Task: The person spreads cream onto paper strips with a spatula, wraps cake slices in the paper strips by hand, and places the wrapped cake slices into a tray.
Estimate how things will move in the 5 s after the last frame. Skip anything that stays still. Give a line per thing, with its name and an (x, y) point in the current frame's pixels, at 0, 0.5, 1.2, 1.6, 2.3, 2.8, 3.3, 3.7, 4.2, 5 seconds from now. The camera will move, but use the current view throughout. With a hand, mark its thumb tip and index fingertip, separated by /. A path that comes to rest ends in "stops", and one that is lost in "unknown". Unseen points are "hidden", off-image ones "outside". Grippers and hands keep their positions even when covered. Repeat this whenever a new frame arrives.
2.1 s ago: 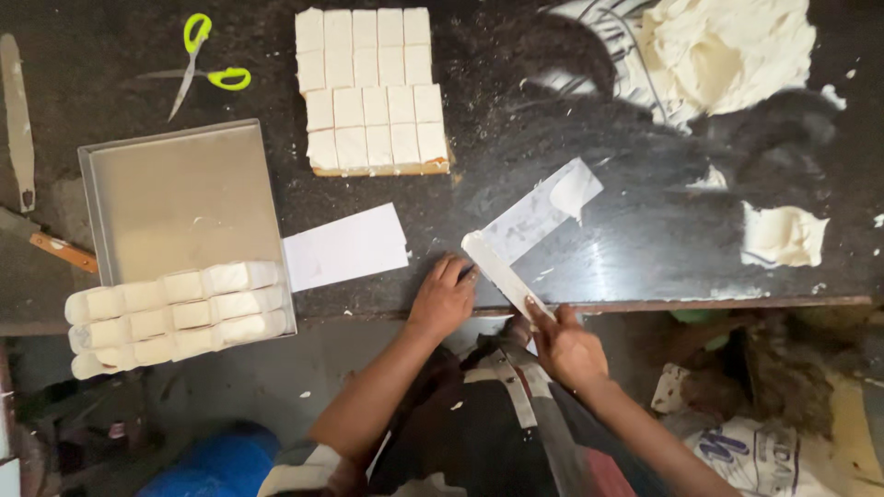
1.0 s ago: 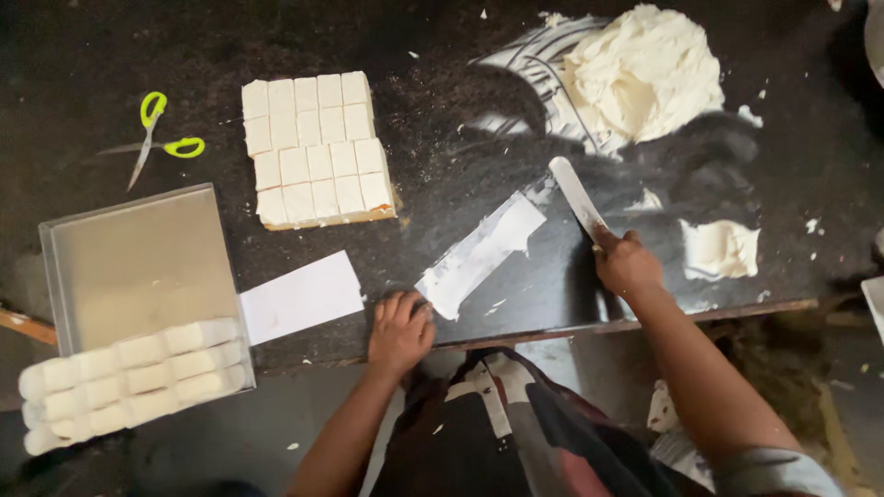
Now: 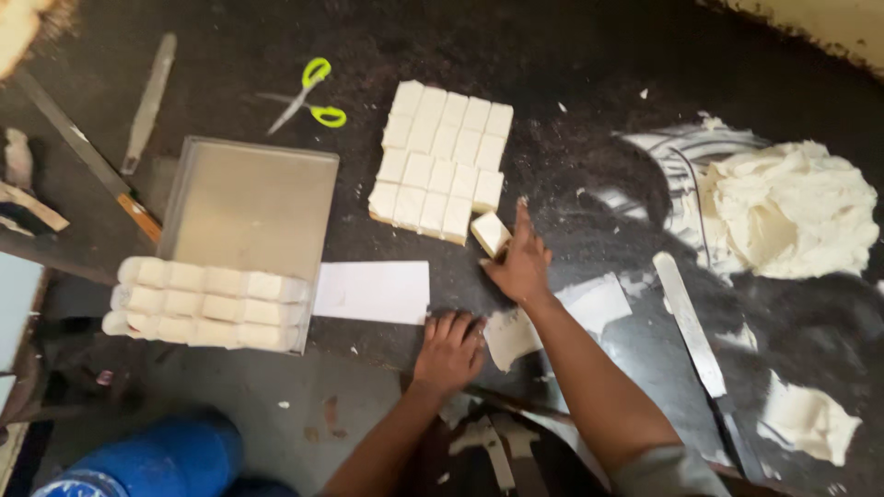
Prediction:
white paper strip: (564, 315) (551, 320) (558, 324) (559, 321) (550, 323) (538, 328) (531, 319) (534, 321) (528, 326) (346, 306)
frosted cake slice: (490, 233) (645, 295) (637, 299) (636, 295) (598, 309) (576, 317) (554, 317) (555, 314) (535, 326) (348, 297)
left hand: (480, 341)/(480, 316) (483, 342)/(486, 318) (486, 345)/(489, 321) (486, 344)/(489, 320) (486, 342)/(490, 318) (485, 344)/(488, 320) (486, 345)/(488, 319) (488, 348)/(494, 321) (485, 346)/(486, 321) (347, 345)/(313, 297)
right hand: (490, 257)/(526, 199) (644, 303)/(698, 275) (645, 302)/(696, 274) (642, 303)/(664, 287) (594, 323)/(621, 310) (580, 324)/(592, 324) (541, 335)/(578, 310) (554, 329)/(579, 308) (522, 348)/(559, 318) (366, 331)/(374, 260)

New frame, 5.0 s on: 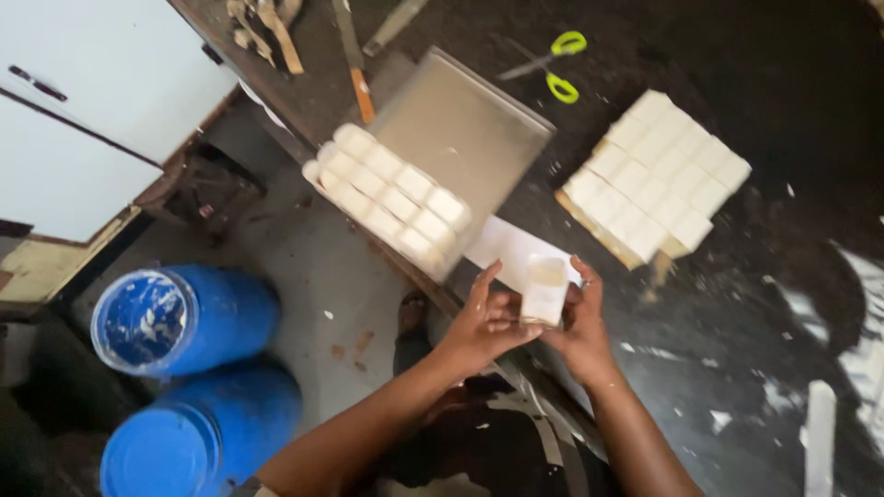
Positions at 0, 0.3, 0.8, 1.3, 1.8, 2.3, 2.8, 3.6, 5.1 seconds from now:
white paper strip: (544, 294) (450, 143) (406, 123) (391, 128) (376, 133) stops
frosted cake slice: (546, 286) (442, 123) (398, 110) (387, 115) (375, 121) stops
white paper strip: (508, 250) (508, 250) (508, 250) (508, 250) (508, 250) (532, 253) (544, 255) (537, 271) (537, 269)
left hand: (532, 331)/(499, 264) (436, 164)/(398, 86) (374, 102)/(388, 45) (398, 97)/(395, 42) (537, 234)/(545, 214) (507, 275)/(504, 251) (533, 263)/(531, 231) (548, 274)/(571, 262) (548, 264)/(542, 258)
right hand: (539, 324)/(573, 263) (442, 183)/(493, 102) (403, 134)/(427, 70) (415, 113)/(440, 82) (560, 283)/(599, 273) (577, 266)/(588, 262) (578, 275)/(585, 264) (562, 285)/(576, 282) (551, 276)/(560, 269)

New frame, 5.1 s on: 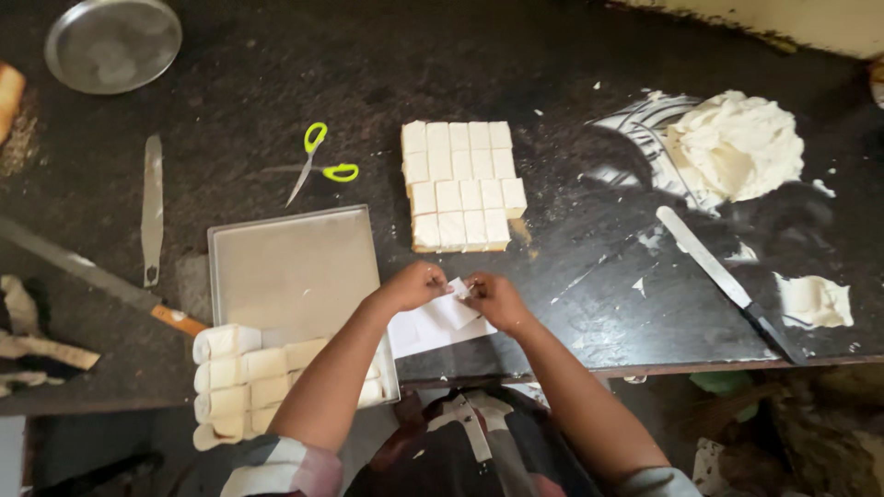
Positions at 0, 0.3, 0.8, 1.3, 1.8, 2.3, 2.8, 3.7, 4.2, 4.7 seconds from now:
black-handled icing spatula: (729, 284) (729, 284) (729, 284) (729, 284) (729, 284) (729, 284) (731, 252) (584, 341) (595, 323) (772, 387)
white paper strip: (449, 306) (449, 311) (444, 315) (452, 314) (515, 304) (599, 314) (569, 354) (481, 362) (547, 354) (708, 318)
left hand: (451, 293)/(444, 292) (449, 295)/(448, 290) (459, 292)/(447, 291) (429, 317)/(449, 299) (429, 312)/(435, 311) (575, 317)/(565, 300) (572, 353)/(567, 351) (489, 354)/(481, 315) (564, 333)/(557, 295) (721, 312)/(727, 276)
right hand: (462, 301)/(462, 291) (466, 305)/(470, 289) (473, 294)/(478, 280) (488, 291)/(487, 283) (586, 281)/(590, 277) (645, 292)/(637, 287) (765, 292)/(764, 271) (615, 385)/(608, 345) (630, 357)/(616, 322) (778, 439)/(778, 405)

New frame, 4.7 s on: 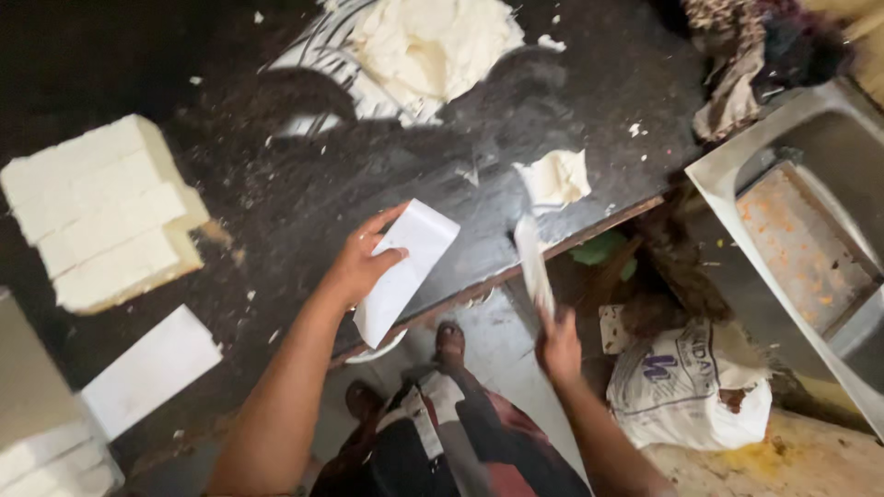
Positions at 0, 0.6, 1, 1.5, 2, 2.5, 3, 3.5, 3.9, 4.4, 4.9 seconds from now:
black-handled icing spatula: (539, 283) (504, 298) (428, 260) (449, 227) (358, 345) (370, 311) (493, 205) (430, 271) (392, 279) (328, 342) (383, 269)
white paper strip: (405, 268) (370, 263) (387, 255) (372, 266) (369, 261) (359, 267) (375, 257) (381, 259) stops
left hand: (400, 262)/(402, 217) (362, 262)/(345, 250) (369, 280)/(371, 258) (324, 329)/(330, 310) (319, 337)/(321, 326) (316, 341)/(313, 334) (324, 312)/(317, 313) (332, 302)/(320, 293) (325, 307)/(318, 292) (321, 301)/(318, 294) (321, 296)/(319, 290)
right hand: (550, 332)/(540, 302) (524, 348)/(523, 307) (461, 300)/(447, 272) (465, 264)/(471, 248) (410, 383)/(397, 355) (416, 345)/(407, 317) (524, 244)/(520, 221) (483, 305)/(473, 283) (441, 319)/(430, 298) (395, 378)/(386, 347) (434, 301)/(431, 274)

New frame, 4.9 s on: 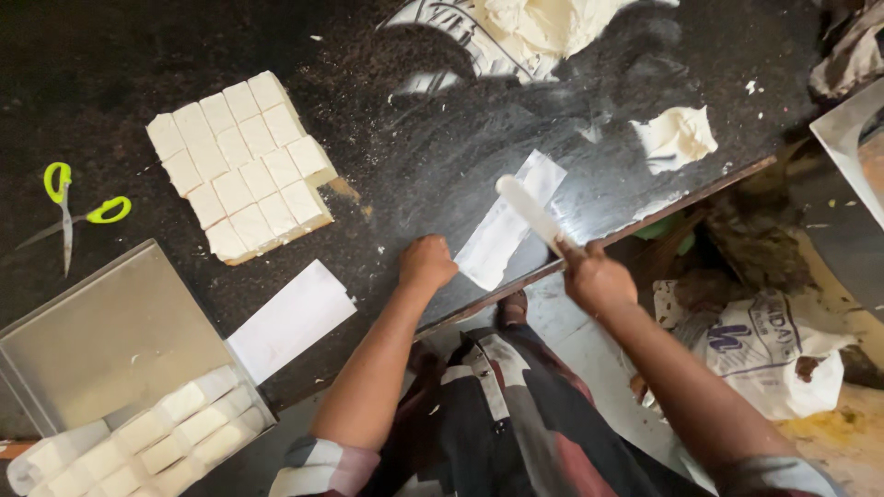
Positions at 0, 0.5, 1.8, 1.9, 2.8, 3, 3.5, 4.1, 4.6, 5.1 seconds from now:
black-handled icing spatula: (546, 228) (627, 174) stops
white paper strip: (508, 221) (495, 223) (497, 228) (495, 227) (482, 236) (479, 241) (477, 248) (474, 253) (458, 270) (222, 266)
frosted cake slice: (304, 204) (304, 204) (547, 160) (544, 162) (514, 200) (510, 207) (495, 230) (482, 249) (457, 271) (168, 299)
left hand: (447, 259)/(443, 254) (436, 273)/(392, 230) (433, 263)/(406, 219) (437, 265)/(407, 219) (444, 264)/(405, 215) (443, 265)/(404, 216) (440, 266)/(404, 217) (431, 263)/(401, 220) (384, 301)/(355, 265) (72, 477)/outside
right hand: (568, 266)/(561, 240) (535, 157)/(540, 135) (541, 180)/(566, 121) (538, 183)/(562, 124) (523, 215)/(536, 189) (512, 229)/(531, 195) (499, 252)/(513, 213) (482, 271)/(502, 222) (460, 293)/(461, 245) (173, 342)/(134, 295)

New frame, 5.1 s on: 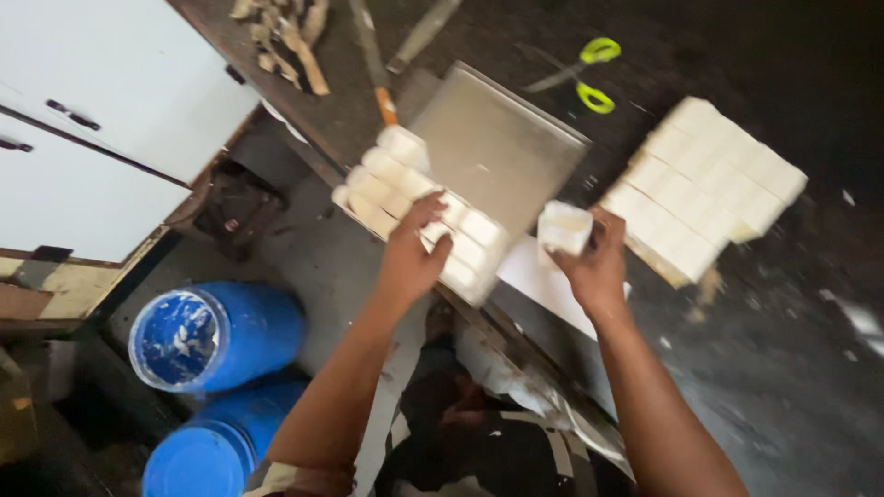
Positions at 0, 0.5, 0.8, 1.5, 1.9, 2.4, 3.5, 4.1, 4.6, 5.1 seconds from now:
white paper strip: (564, 231) (458, 187) (430, 190) stops
frosted cake slice: (564, 226) (453, 180) (431, 184) stops
white paper strip: (547, 283) (547, 283) (547, 283) (569, 306) (573, 312) (643, 334) (750, 423) (765, 389) (729, 381) (741, 377)
left hand: (450, 241)/(447, 196) (381, 113)/(396, 125) (427, 173)/(434, 157) (567, 295)/(581, 260) (574, 313)/(613, 276) (564, 313)/(591, 285) (779, 441)/(772, 424) (772, 399)/(778, 380) (725, 384)/(730, 365) (744, 381)/(749, 359)
right hand: (550, 255)/(586, 216) (458, 185)/(460, 145) (587, 274)/(621, 260) (595, 316)/(627, 303) (607, 311)/(618, 303) (733, 385)/(736, 387) outside outside outside outside

